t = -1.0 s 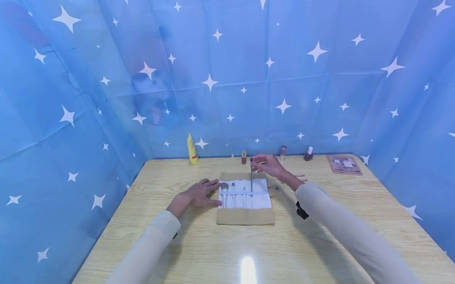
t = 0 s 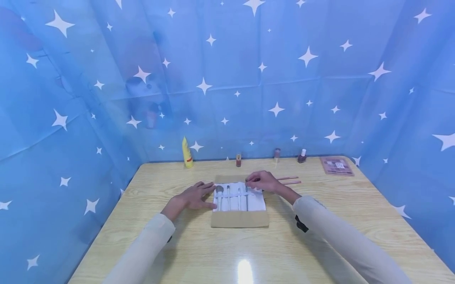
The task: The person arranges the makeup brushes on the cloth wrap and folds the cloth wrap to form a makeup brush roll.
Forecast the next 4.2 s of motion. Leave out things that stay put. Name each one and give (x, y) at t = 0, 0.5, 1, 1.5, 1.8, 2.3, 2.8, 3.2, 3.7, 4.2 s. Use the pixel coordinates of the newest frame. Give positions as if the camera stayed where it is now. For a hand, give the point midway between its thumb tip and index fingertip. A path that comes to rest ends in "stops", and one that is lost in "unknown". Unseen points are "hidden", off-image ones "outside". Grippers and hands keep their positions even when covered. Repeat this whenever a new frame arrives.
right hand: (252, 183) (253, 189) (255, 190) (268, 183) (281, 177) (296, 177) (303, 183) (304, 184) (307, 180) (302, 171)

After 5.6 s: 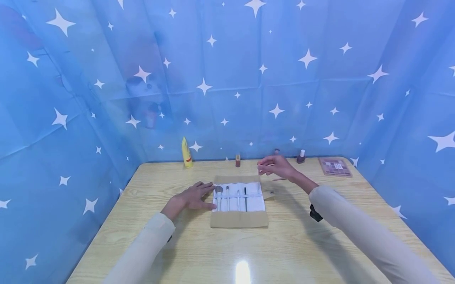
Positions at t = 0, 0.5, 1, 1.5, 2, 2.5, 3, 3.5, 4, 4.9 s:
light pink makeup brush: (259, 174) (253, 181) (251, 185) (252, 188) (253, 198) (253, 201) stops
right hand: (264, 167) (258, 170) (256, 173) (257, 178) (258, 186) (260, 191) (261, 192) (269, 188) (281, 177) (296, 175)

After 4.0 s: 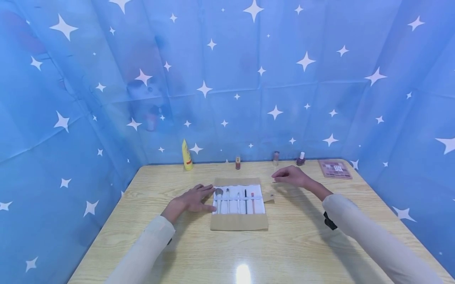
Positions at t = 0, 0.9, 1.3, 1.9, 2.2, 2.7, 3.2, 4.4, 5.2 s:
rose-brown makeup brush: (278, 181) (278, 181) (282, 180) (286, 182) (289, 178) (277, 176) (267, 179) (255, 188) (256, 201)
right hand: (281, 178) (296, 177) (296, 180) (299, 179) (297, 174) (287, 169) (276, 170) (263, 178) (263, 190)

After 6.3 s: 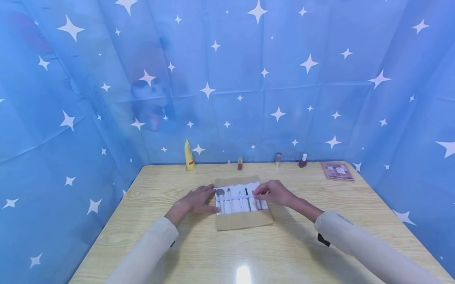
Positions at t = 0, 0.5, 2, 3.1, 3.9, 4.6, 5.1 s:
left hand: (224, 199) (225, 201) (232, 221) (233, 219) (232, 204) (240, 194) (245, 193)
right hand: (261, 197) (264, 210) (272, 219) (268, 215) (266, 199) (252, 203) (252, 203)

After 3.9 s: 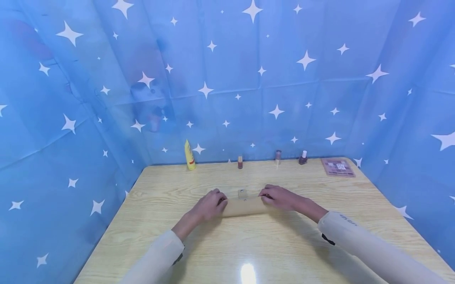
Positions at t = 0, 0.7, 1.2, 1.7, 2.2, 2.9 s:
left hand: (232, 202) (240, 193) (245, 191) (249, 195) (248, 198) (250, 201)
right hand: (266, 197) (252, 201) stops

